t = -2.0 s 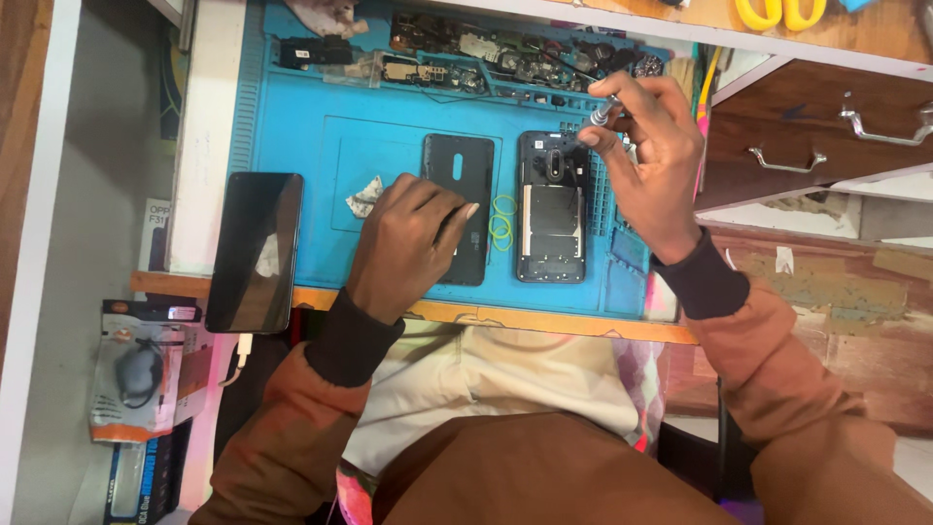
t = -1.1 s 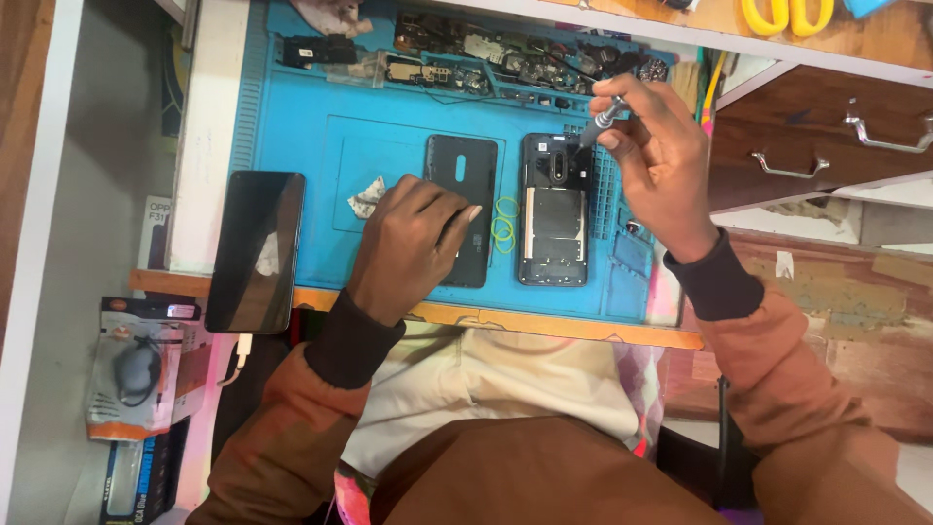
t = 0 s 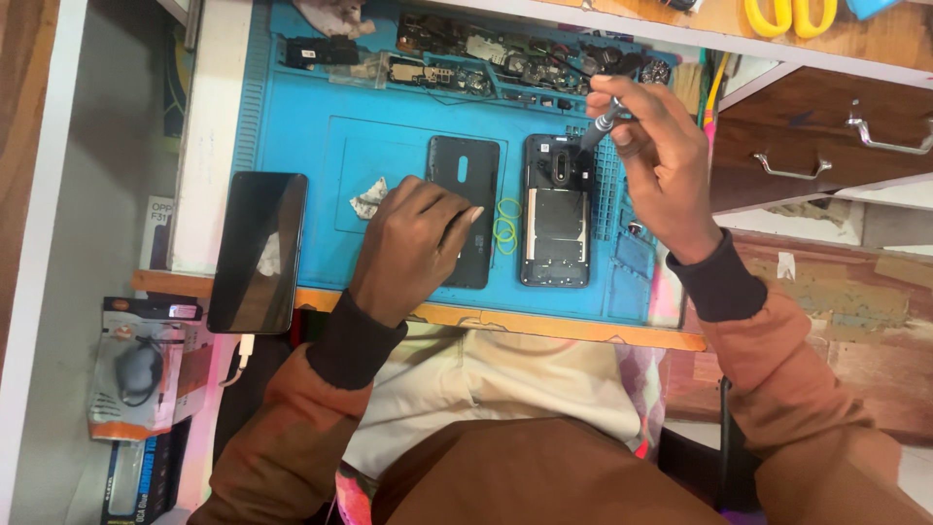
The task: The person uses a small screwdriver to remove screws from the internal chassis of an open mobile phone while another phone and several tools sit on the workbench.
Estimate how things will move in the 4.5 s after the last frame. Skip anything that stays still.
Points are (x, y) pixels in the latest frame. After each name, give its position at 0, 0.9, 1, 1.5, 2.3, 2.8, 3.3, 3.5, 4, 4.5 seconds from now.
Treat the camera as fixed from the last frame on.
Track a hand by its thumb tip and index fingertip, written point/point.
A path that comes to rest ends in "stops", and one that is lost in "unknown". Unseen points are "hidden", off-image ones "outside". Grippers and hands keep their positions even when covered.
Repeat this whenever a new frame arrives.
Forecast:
small silver precision screwdriver: (602, 124) (559, 162) (597, 133) (615, 123) (611, 136) (595, 150) (597, 149) (601, 145) stops
left hand: (473, 215)/(465, 209) (484, 230)/(482, 222) (474, 216)/(470, 210) stops
right hand: (609, 128)/(603, 88) (562, 173)/(601, 92) (594, 140)/(643, 69) (609, 125)/(641, 60) (583, 144)/(607, 112) (588, 151)/(584, 125) (605, 143)/(599, 118) (601, 148)/(606, 112) (599, 147)/(610, 107) (603, 145)/(602, 108)

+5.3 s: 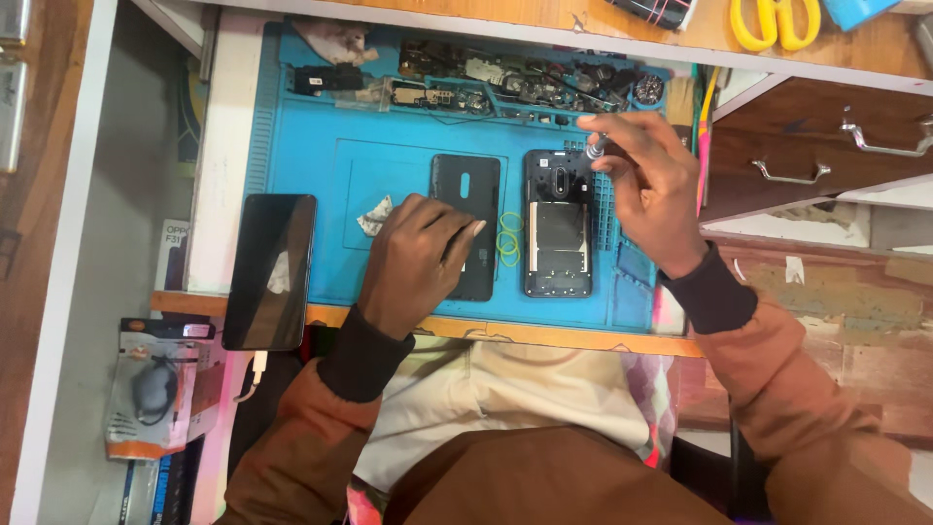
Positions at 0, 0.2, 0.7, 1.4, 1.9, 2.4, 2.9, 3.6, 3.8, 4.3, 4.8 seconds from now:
right hand: (610, 153)/(587, 119) (596, 156)/(584, 124) (598, 164)/(586, 127) (610, 154)/(599, 115) (596, 154)/(596, 110) (619, 151)/(596, 109) (626, 150)/(597, 111) (599, 161)/(591, 115) stops

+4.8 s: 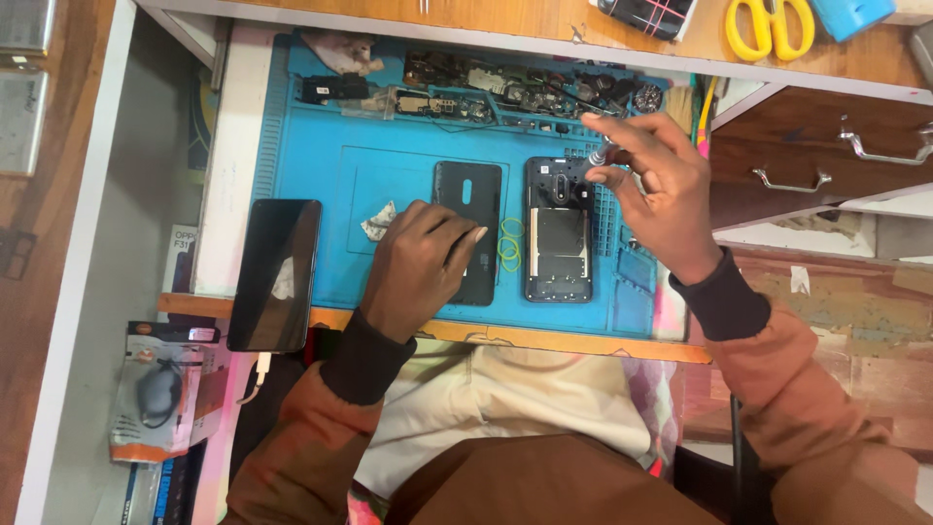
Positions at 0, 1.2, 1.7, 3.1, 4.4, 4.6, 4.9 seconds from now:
small silver precision screwdriver: (596, 157) (603, 151) (551, 188) (620, 162) (621, 155) stops
left hand: (478, 236)/(472, 229) (477, 237)/(471, 230) (513, 259)/(496, 232) (480, 226)/(470, 224) stops
right hand: (595, 167)/(590, 117) (593, 164)/(618, 94) (548, 207)/(585, 122) (621, 160)/(619, 133) (633, 158)/(621, 117) (637, 157)/(624, 114) (627, 158)/(624, 119)

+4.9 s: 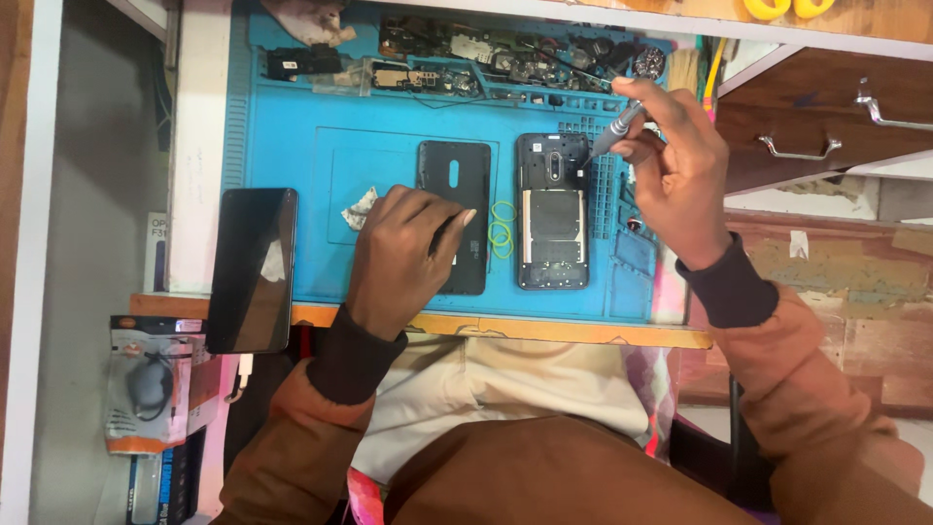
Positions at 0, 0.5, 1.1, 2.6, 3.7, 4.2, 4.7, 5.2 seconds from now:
small silver precision screwdriver: (617, 128) (613, 131) (617, 130) (620, 130) (619, 133) (650, 112) (624, 123) (635, 120)
left hand: (461, 215)/(456, 210) (415, 193)/(430, 182) (412, 183)/(420, 176) (435, 188)/(436, 182) (444, 195)/(443, 188) (456, 205)/(452, 193) (473, 228)/(469, 210) (474, 228)/(469, 210)
right hand: (625, 134)/(622, 91) (644, 129)/(613, 94) (624, 134)/(623, 88) (625, 137)/(625, 89) (629, 134)/(622, 91) (628, 130)/(684, 51) (613, 128)/(653, 64) (618, 132)/(668, 63)

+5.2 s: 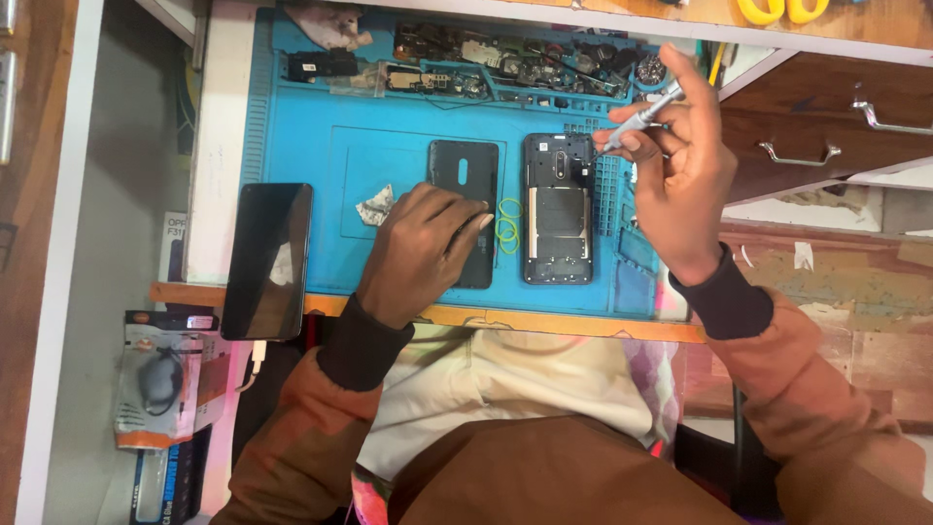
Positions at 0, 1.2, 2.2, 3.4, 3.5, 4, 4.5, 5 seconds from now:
small silver precision screwdriver: (639, 120) (650, 233) (620, 247) (627, 247) (631, 246) stops
left hand: (484, 222)/(479, 206) (479, 216)/(469, 211) (566, 292)/(573, 241) (563, 293)/(569, 242) (563, 293)/(569, 242) (561, 290)/(564, 241) stops
right hand: (623, 131)/(670, 65) (638, 242)/(681, 181) (617, 254)/(624, 221) (645, 257)/(639, 216) (628, 252)/(643, 209) (655, 250)/(642, 207) (640, 249)/(640, 210) (655, 243)/(640, 202)

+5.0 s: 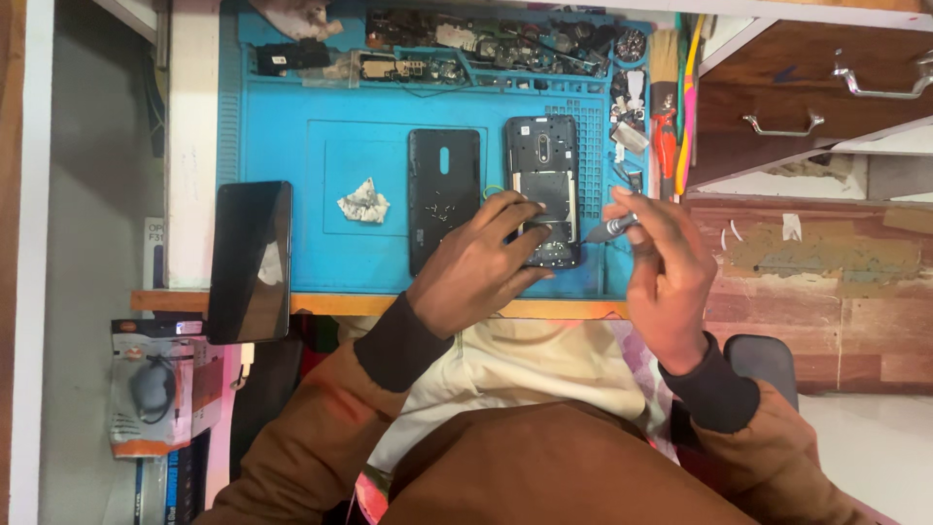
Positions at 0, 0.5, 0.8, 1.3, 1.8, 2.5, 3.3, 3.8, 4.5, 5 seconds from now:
small silver precision screwdriver: (612, 227) (608, 230) (610, 228) (606, 233) (596, 240) (636, 223) (627, 233) (595, 259) stops
left hand: (545, 278)/(542, 236) (545, 278)/(541, 236) (545, 280)/(541, 237) (543, 280)/(542, 239) (545, 280)/(542, 236) (545, 281)/(542, 237) (450, 214)/(437, 207) (457, 226)/(447, 213) (559, 277)/(560, 250) (560, 278)/(562, 251)
right hand: (636, 229)/(619, 189) (631, 236)/(614, 200) (632, 231)/(617, 197) (604, 240)/(612, 196) (605, 249)/(606, 207) (618, 228)/(665, 171) (606, 242)/(654, 174) (586, 266)/(594, 233) (603, 266)/(590, 239) (616, 271)/(592, 242)

